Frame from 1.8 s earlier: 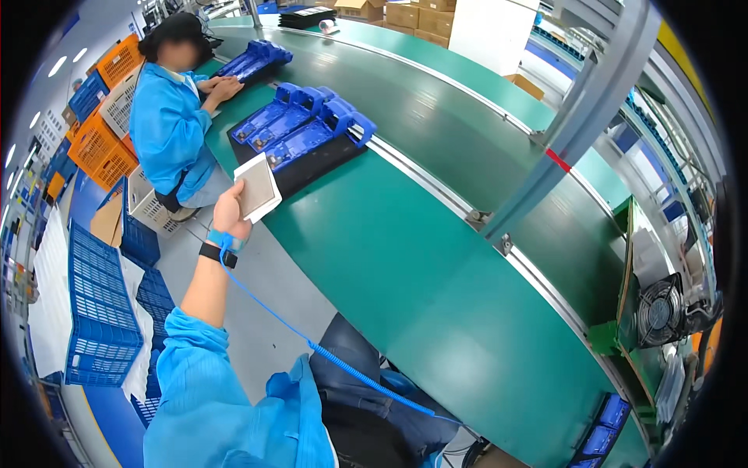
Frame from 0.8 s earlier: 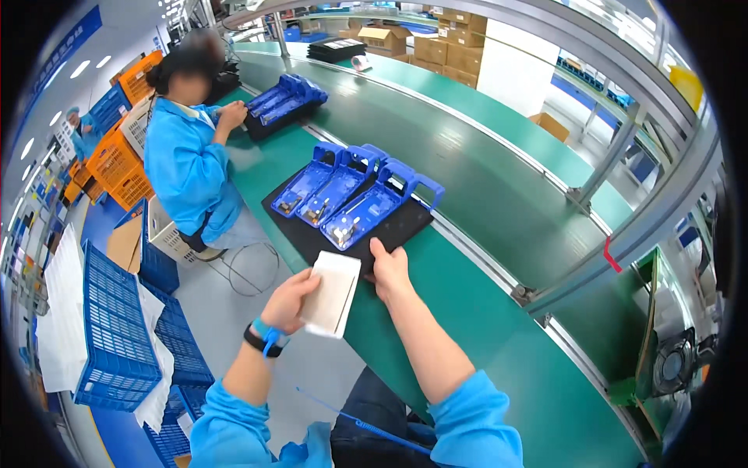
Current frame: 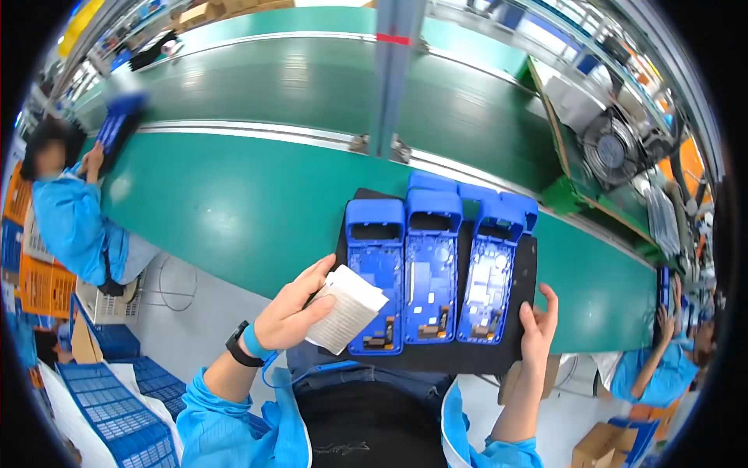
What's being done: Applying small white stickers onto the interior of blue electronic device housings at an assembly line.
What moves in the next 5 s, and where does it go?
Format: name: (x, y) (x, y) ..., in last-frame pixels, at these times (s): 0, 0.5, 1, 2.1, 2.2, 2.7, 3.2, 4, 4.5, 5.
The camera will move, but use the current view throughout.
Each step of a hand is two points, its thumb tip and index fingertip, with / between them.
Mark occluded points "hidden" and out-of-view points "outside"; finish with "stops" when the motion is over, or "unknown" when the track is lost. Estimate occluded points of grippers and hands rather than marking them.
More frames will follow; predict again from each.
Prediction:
white sheet of small stickers: (346, 310) (381, 302) (447, 263) (386, 170) (382, 169) (384, 183) (397, 187) (394, 186) (395, 189) (399, 194)
black foam tray of three blue housings: (432, 284) (461, 289) (445, 294) stops
black foam tray of three blue housings: (462, 191) (495, 195) stops
left hand: (326, 295)/(338, 279) (367, 283)/(377, 276) (436, 258)/(443, 244) (371, 148)/(382, 145) (363, 142)/(373, 138) (363, 146)/(377, 141) (370, 146)/(383, 148) stops
right hand: (525, 304)/(531, 286) (538, 326)/(548, 313) (482, 280)/(496, 265) (440, 273)/(443, 271) (431, 276)/(432, 273) (422, 319)/(417, 313) (420, 321)/(412, 312) (419, 323)/(412, 314) (434, 330)/(429, 324) (435, 333)/(431, 328)

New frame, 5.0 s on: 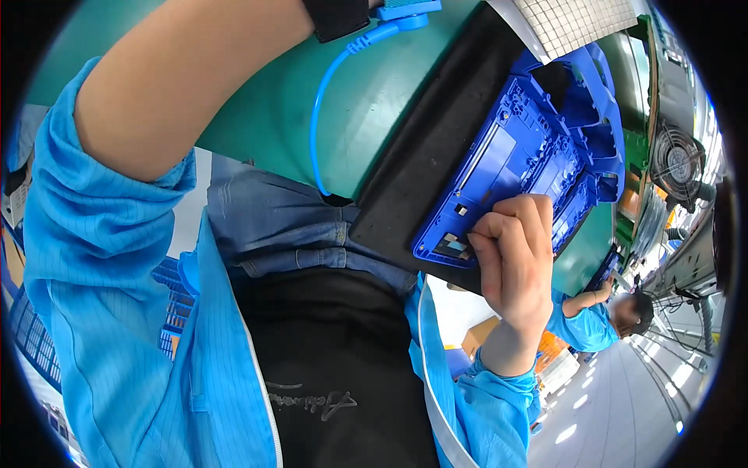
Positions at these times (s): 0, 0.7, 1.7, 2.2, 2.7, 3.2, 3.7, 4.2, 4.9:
white sheet of small stickers: (567, 21) (627, 83) (557, 91) (589, 104) (590, 109) (588, 112) (579, 115) (575, 127) (569, 139)
right hand: (477, 233)/(483, 229) (556, 225)/(564, 220) (571, 204)/(581, 205) (521, 219)/(526, 216) (519, 222)/(524, 216) (515, 224)/(524, 221) (518, 237)/(524, 232) (516, 237)/(522, 233) (595, 168)/(611, 168)

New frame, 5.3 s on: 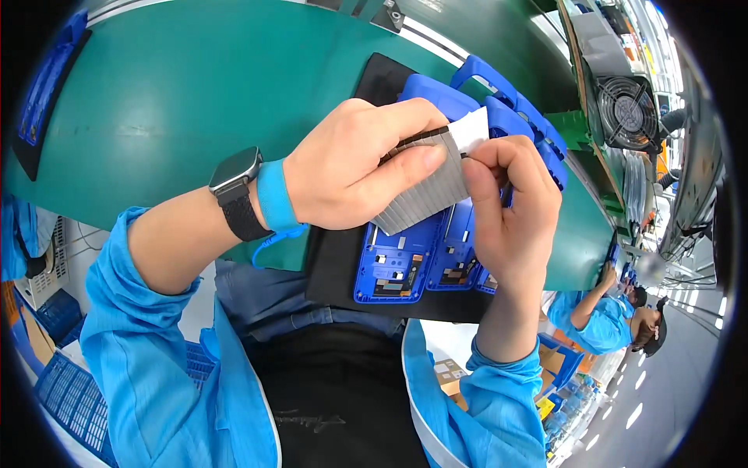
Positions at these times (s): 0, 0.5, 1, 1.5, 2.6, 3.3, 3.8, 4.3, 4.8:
white sheet of small stickers: (429, 173) (429, 154) (422, 158) (423, 160) (425, 165) (424, 162) stops
left hand: (439, 156)/(439, 141) (433, 131)/(437, 128) (403, 121)/(415, 107) (404, 124)/(415, 107) (423, 119)/(422, 113) (408, 128)/(416, 111) (425, 121)/(426, 117) (422, 120)/(424, 119) (410, 128)/(419, 120)
right hand: (469, 159)/(476, 159) (526, 230)/(529, 231) (502, 259)/(504, 256) (500, 260)/(502, 256) (503, 274)/(506, 268) (501, 261)/(505, 257) (504, 261)/(506, 258) (501, 260)/(503, 258) (519, 257)/(524, 252)

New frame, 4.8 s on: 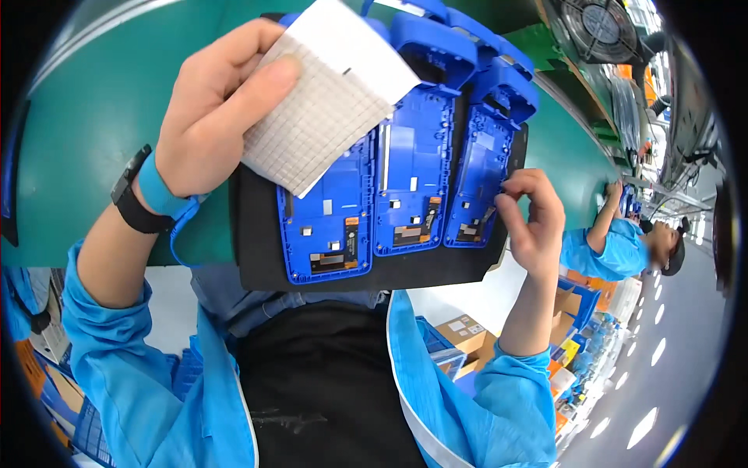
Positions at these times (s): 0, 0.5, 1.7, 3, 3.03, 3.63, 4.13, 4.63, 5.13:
white sheet of small stickers: (325, 98) (265, 203) (463, 183) (418, 126) (419, 114) (325, 29) (309, 23) (313, 27) (326, 33)
black foam tray of three blue housings: (395, 178) (418, 170) (554, 187) (608, 183) stops
left hand: (287, 70)/(312, 60) (232, 178)/(234, 112) (461, 142)/(467, 148) (416, 116)/(418, 87) (413, 101)/(415, 76) (318, 18)/outside (317, 15)/outside (319, 11)/outside (326, 7)/outside
right hand: (502, 199)/(506, 192) (486, 240)/(510, 216) (536, 260)/(544, 255) (455, 132)/(464, 130) (456, 134)/(465, 133) (396, 138)/(396, 136) (394, 138)/(394, 133) (405, 144)/(405, 139) (418, 155)/(420, 149)

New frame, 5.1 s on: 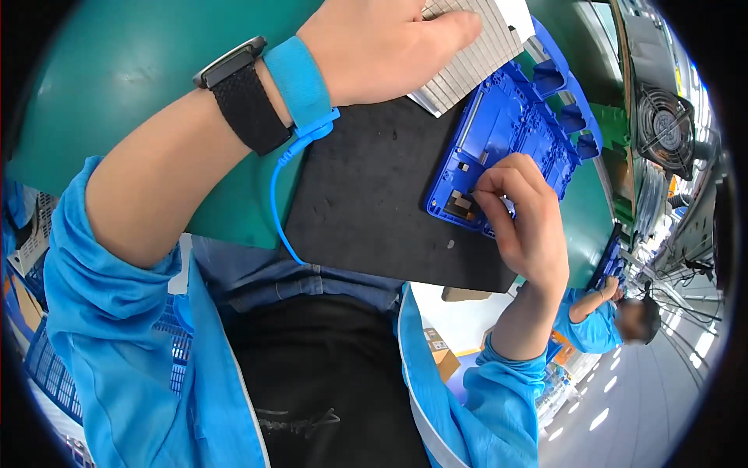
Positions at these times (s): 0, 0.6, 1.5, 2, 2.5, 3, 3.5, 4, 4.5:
white sheet of small stickers: (473, 47) (496, 55) (480, 123) (489, 91) (495, 96) (496, 100) stops
left hand: (494, 23)/outside (495, 52)/(506, 23) (491, 115)/(497, 87) (491, 98)/(517, 70) (485, 109)/(531, 83) (490, 109)/(528, 83) stops
right hand: (479, 195)/(485, 191) (504, 184)/(508, 178) (524, 139)/(528, 145) (514, 204)/(516, 204) (510, 198)/(514, 197) (510, 198)/(515, 198) (513, 208)/(515, 207) (515, 222)/(518, 219) (516, 224)/(518, 219)

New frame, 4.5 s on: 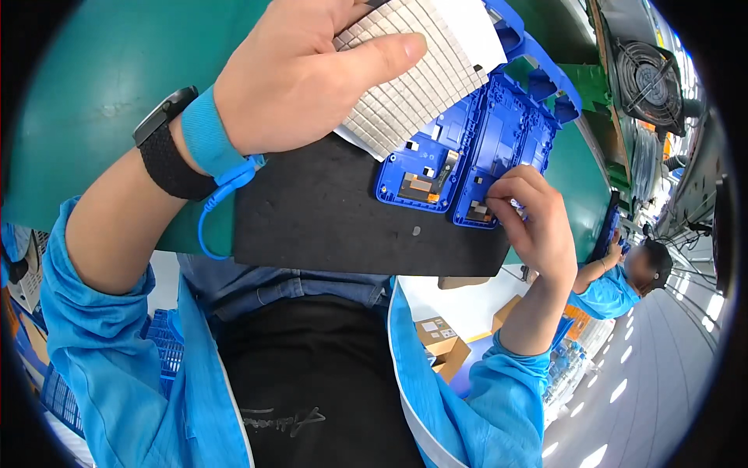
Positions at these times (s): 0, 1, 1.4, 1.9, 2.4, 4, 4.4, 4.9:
white sheet of small stickers: (418, 68) (428, 99) (432, 70) (422, 79) (410, 80) (414, 84) (417, 84) (421, 84)
left hand: (419, 71)/(458, 39) (434, 92)/(445, 64) (434, 52)/(444, 34) (406, 48)/(418, 25) (407, 42)/(412, 19) (413, 50)/(418, 25) (413, 51)/(421, 25) (419, 51)/(424, 25)
right hand: (498, 201)/(499, 196) (486, 115)/(491, 123) (506, 144)/(513, 147) (531, 198)/(533, 199) (523, 188)/(526, 189) (524, 196)/(529, 191) (525, 200)/(528, 196) (530, 206)/(533, 203)

